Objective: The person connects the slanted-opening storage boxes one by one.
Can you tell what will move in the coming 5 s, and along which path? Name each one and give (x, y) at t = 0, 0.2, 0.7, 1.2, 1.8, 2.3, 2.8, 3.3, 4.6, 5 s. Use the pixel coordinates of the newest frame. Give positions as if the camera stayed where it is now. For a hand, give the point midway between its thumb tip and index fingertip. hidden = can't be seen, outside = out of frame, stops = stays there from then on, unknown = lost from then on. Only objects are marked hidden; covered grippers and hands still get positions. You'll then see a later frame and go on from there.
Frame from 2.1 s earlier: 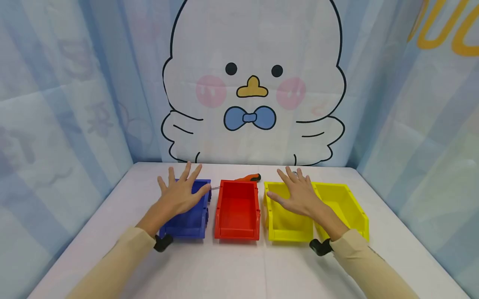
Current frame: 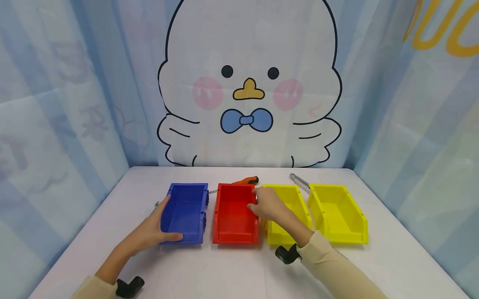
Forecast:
red storage box: (237, 213) (236, 214) (236, 211) (232, 202) (227, 201) stops
right hand: (252, 200) (251, 200) (252, 194) (250, 186) (245, 185) (244, 185) (243, 185) (243, 180) (207, 183) (207, 183)

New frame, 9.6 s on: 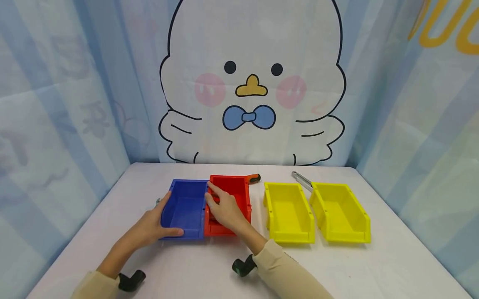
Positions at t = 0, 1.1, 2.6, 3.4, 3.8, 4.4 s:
right hand: (208, 187) (208, 190) (227, 194) (295, 186) (300, 195) (299, 192)

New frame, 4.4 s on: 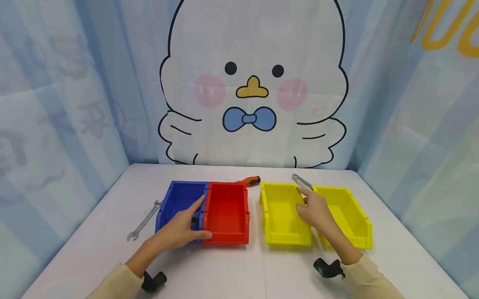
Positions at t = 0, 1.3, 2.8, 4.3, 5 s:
yellow storage box: (285, 213) (276, 201) (274, 203) stops
right hand: (299, 196) (291, 184) (287, 186) (252, 182) (252, 183)

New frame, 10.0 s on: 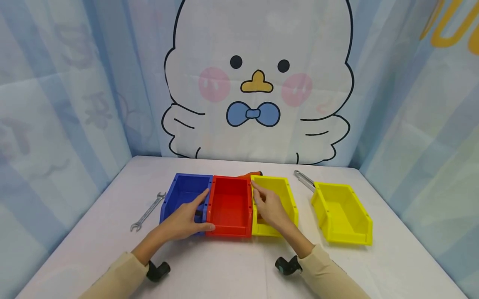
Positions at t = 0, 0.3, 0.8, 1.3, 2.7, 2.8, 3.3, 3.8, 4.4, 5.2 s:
yellow storage box: (342, 213) (342, 213) (342, 213) (342, 213) (342, 213) (342, 213) (342, 213) (342, 214) (332, 207) (319, 200)
left hand: (213, 206) (214, 206) (213, 206) (214, 206) (252, 208) (254, 208) (256, 212) stops
right hand: (253, 185) (253, 185) (253, 185) (253, 186) (335, 184) (348, 188) (356, 201) (358, 204) (350, 198) (336, 190)

